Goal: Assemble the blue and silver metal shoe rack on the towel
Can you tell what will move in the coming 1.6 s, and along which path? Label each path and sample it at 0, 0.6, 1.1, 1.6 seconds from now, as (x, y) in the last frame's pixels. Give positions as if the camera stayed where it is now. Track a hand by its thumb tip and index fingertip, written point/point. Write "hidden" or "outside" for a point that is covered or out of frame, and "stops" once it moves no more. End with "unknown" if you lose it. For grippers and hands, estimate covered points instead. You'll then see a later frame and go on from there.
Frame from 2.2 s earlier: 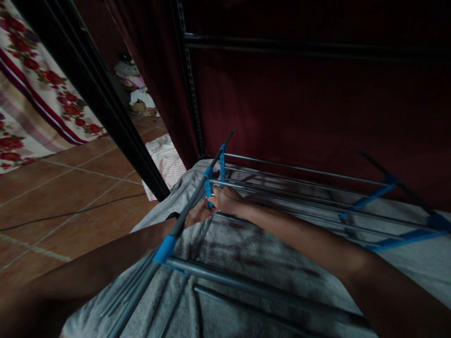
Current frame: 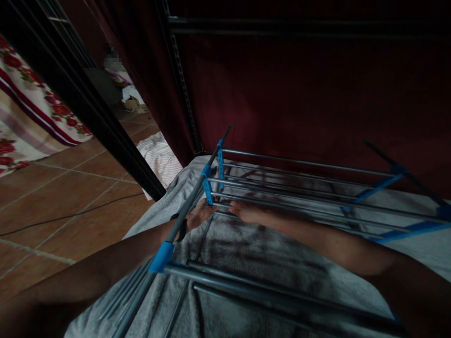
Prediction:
blue and silver metal shoe rack: (289, 216) (289, 218) (286, 217) (280, 209)
right hand: (231, 210)/(232, 215) (230, 211)/(232, 217) (239, 213)/(243, 211) (236, 211)/(241, 213)

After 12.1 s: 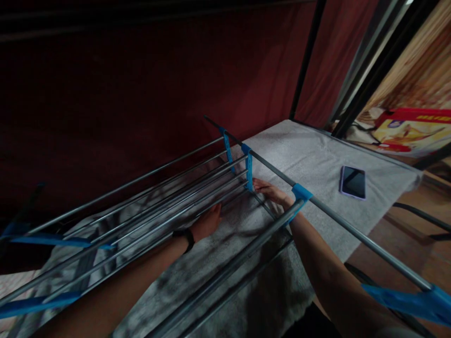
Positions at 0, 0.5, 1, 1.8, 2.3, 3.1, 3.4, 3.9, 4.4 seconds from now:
blue and silver metal shoe rack: (180, 216) (180, 236) (181, 262) (186, 248) (184, 256) (184, 254) (185, 253) (191, 250) (194, 249)
left hand: (224, 219)/(226, 213) (197, 231)/(200, 219) (258, 302)/(267, 284) (272, 240)/(274, 234) (273, 239)/(277, 233) (272, 237)/(276, 224) (273, 238)/(278, 226) (276, 243)/(279, 235) (278, 247)/(278, 236)

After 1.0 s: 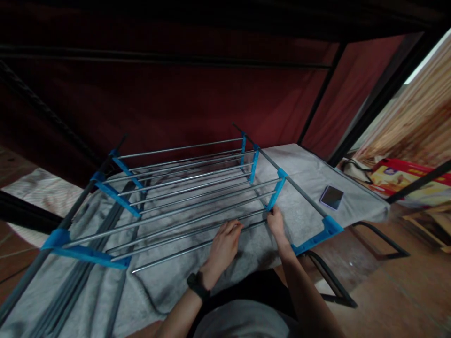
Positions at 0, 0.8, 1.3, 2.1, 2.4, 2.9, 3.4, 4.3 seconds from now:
left hand: (239, 233)/(247, 228) (258, 212)/(260, 212) (258, 209)/(262, 209) (258, 209)/(263, 204) (258, 209)/(264, 205) (260, 211)/(263, 210) (260, 214)/(262, 210) (214, 230)/(217, 221)

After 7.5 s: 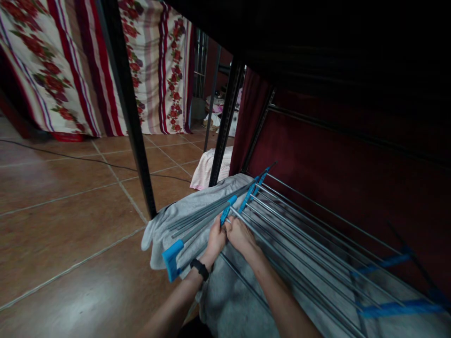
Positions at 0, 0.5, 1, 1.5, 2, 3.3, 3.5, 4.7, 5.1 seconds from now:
blue and silver metal shoe rack: (293, 258) (292, 259) (289, 260) (293, 265) (295, 253) (298, 256) (297, 256) (299, 256) (314, 265)
left hand: (226, 224)/(228, 213) (226, 226)/(228, 214) (226, 225)/(228, 217) (218, 241)/(216, 226) (277, 286)/(289, 284) (290, 292)/(295, 289) (288, 290)/(296, 290) (290, 303)/(306, 304) (336, 306)/(349, 304)
right hand: (227, 224)/(226, 224) (226, 223)/(225, 221) (227, 223)/(228, 213) (288, 326)/(282, 311) outside outside outside outside outside

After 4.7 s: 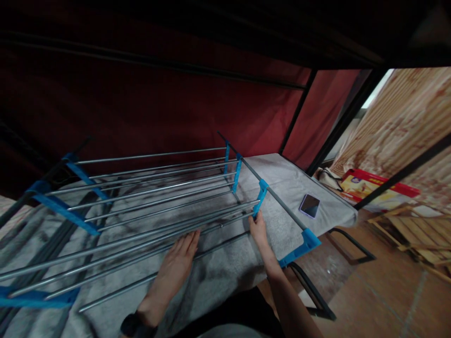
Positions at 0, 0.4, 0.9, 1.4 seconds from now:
left hand: (189, 251)/(199, 236) (201, 223)/(207, 211) (198, 214)/(205, 206) (200, 212)/(206, 204)
right hand: (251, 217)/(251, 210) (256, 206)/(261, 191) (257, 196)/(258, 185) (259, 194)/(258, 185)

